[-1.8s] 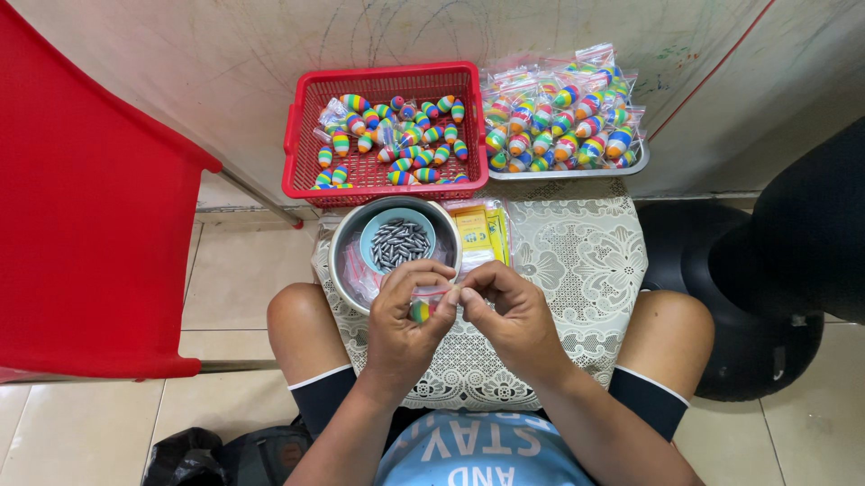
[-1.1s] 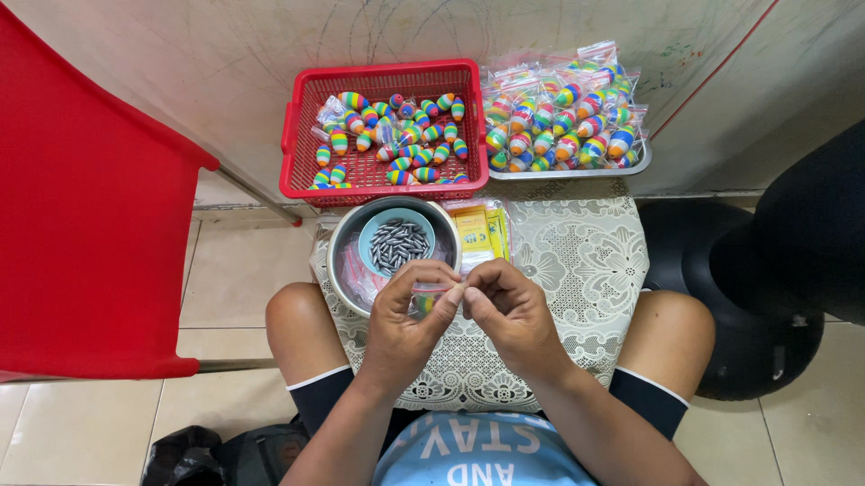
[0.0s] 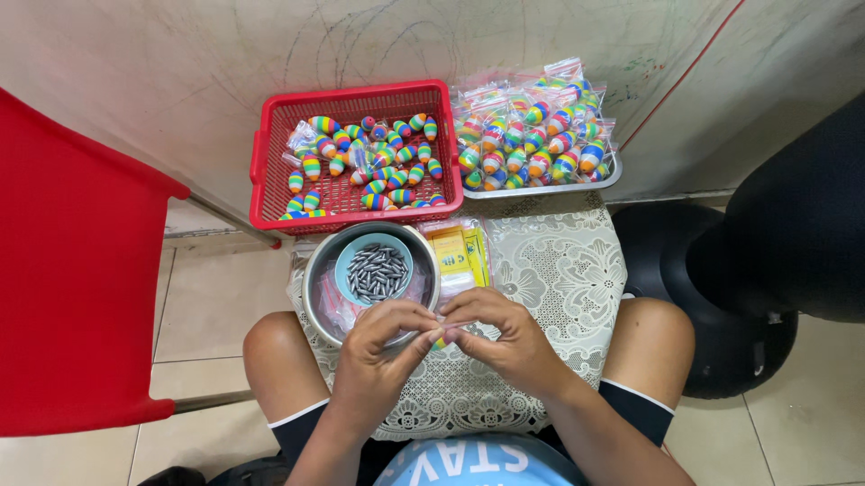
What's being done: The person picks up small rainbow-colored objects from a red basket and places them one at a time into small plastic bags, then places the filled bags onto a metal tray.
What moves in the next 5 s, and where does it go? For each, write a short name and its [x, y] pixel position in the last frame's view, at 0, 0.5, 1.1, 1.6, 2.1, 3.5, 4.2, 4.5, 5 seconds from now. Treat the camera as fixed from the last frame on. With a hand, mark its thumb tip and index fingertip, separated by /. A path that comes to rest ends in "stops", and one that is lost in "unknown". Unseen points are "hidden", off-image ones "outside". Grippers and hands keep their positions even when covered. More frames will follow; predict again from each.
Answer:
small zip bag with a rainbow egg inside: [442, 337] [466, 335] [505, 275] [500, 103] [458, 93] stops
left hand: [439, 337]/[437, 332] [468, 341]/[466, 335] [442, 332]/[444, 321] [452, 342]/[454, 331] [436, 337]/[439, 328] [316, 309]/[312, 306] [351, 312]/[331, 295] [353, 306]/[340, 301] [345, 302]/[336, 300]
right hand: [447, 336]/[439, 330] [465, 339]/[454, 335] [516, 283]/[507, 272] [514, 117]/[502, 100] [469, 120]/[455, 93] [509, 282]/[494, 272] [477, 315]/[463, 311] [477, 315]/[463, 311] [398, 295]/[391, 289]

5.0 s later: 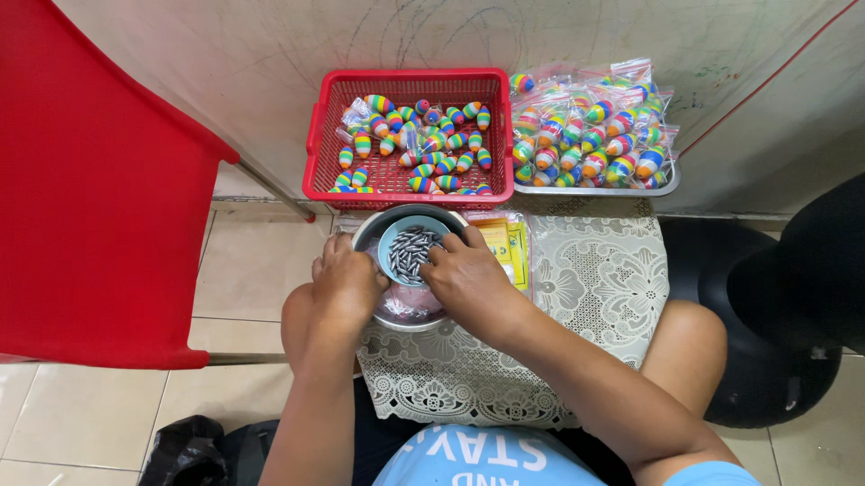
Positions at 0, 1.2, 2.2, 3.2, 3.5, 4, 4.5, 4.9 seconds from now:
small clear zip bag: hidden [425, 240] [463, 288] [491, 317] [485, 344] [499, 336] [487, 327] [486, 311]
left hand: [382, 280]/[373, 277] [416, 274]/[414, 273] [448, 298]/[449, 300] [494, 387]/[480, 312] [506, 375]/[495, 332] [510, 365]/[493, 309] [512, 362]/[471, 275] [452, 295]/[451, 292]
right hand: [438, 280]/[432, 273] [446, 276]/[438, 274] [490, 283]/[486, 272] [483, 334]/[508, 353] [489, 342]/[518, 363] [491, 372]/[532, 334] [512, 333]/[504, 325] [512, 325]/[509, 317]

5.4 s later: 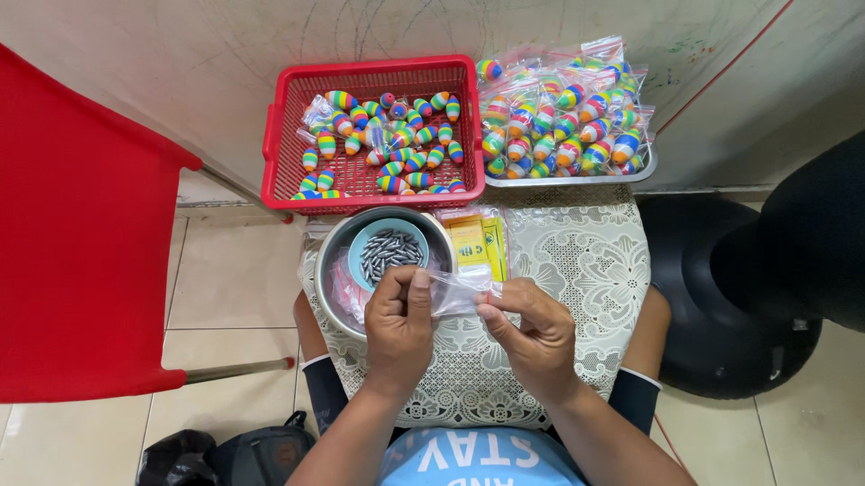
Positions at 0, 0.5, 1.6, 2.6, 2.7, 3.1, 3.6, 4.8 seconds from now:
small clear zip bag: [457, 290] [464, 284] [323, 290] [329, 299] [330, 299] [344, 302] [345, 298] [387, 274]
rainbow egg with a wide blue stripe: [305, 196] [305, 196] [305, 196] [305, 196] [305, 196] [305, 196] [300, 196] [417, 194]
left hand: [419, 273]/[434, 286] [438, 294]/[399, 247] [330, 298]/[324, 263] [328, 317]/[337, 274] [329, 317]/[338, 274] [344, 313]/[356, 275] [349, 309]/[361, 272] [421, 290]/[383, 248]
right hand: [484, 307]/[479, 302] [500, 294]/[495, 288] [545, 264]/[527, 262] [452, 155]/[447, 152] [428, 156]/[418, 154] [404, 178]/[397, 174] [311, 190]/[300, 184] [437, 199]/[433, 159]

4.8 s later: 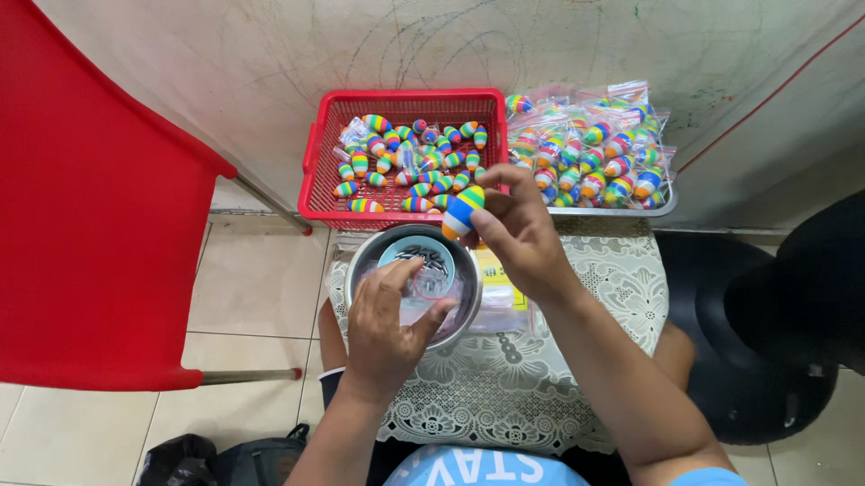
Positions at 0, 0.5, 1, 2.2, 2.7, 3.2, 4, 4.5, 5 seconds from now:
small clear zip bag: [422, 286] [472, 294] [484, 297] [468, 292] [484, 294] [484, 293] [479, 305] [476, 308] [475, 313]
rainbow egg with a wide blue stripe: [462, 212] [513, 288] [512, 296] [466, 295] [485, 305] [486, 301] [485, 317] stops
left hand: [453, 304]/[420, 261] [506, 307]/[476, 260] [510, 305]/[502, 259] [492, 305]/[475, 272] [510, 304]/[502, 289] [498, 295]/[488, 284] [511, 307]/[502, 293] [504, 302]/[498, 301] [504, 303]/[496, 304]
right hand: [475, 219]/[473, 182] [508, 298]/[523, 259] [481, 311]/[516, 282] [503, 311]/[502, 314] [515, 304]/[506, 294] [512, 291]/[513, 289] [499, 303]/[501, 300] stops

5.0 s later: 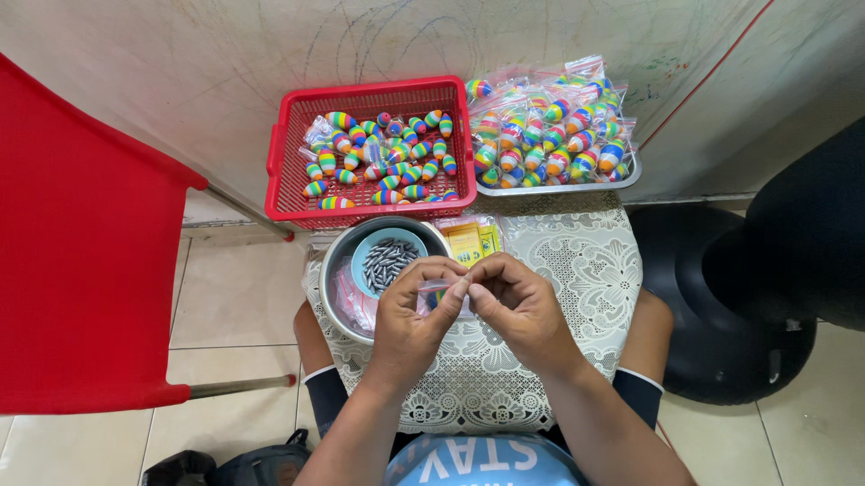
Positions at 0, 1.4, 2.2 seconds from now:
small clear zip bag: [442, 296] [468, 328] [480, 282]
rainbow egg with a wide blue stripe: [438, 300] [470, 333] [480, 281]
left hand: [467, 283]/[461, 285] [467, 320]/[462, 317] [472, 319]/[466, 296]
right hand: [470, 287]/[464, 285] [471, 322]/[473, 324] [495, 291]/[479, 283]

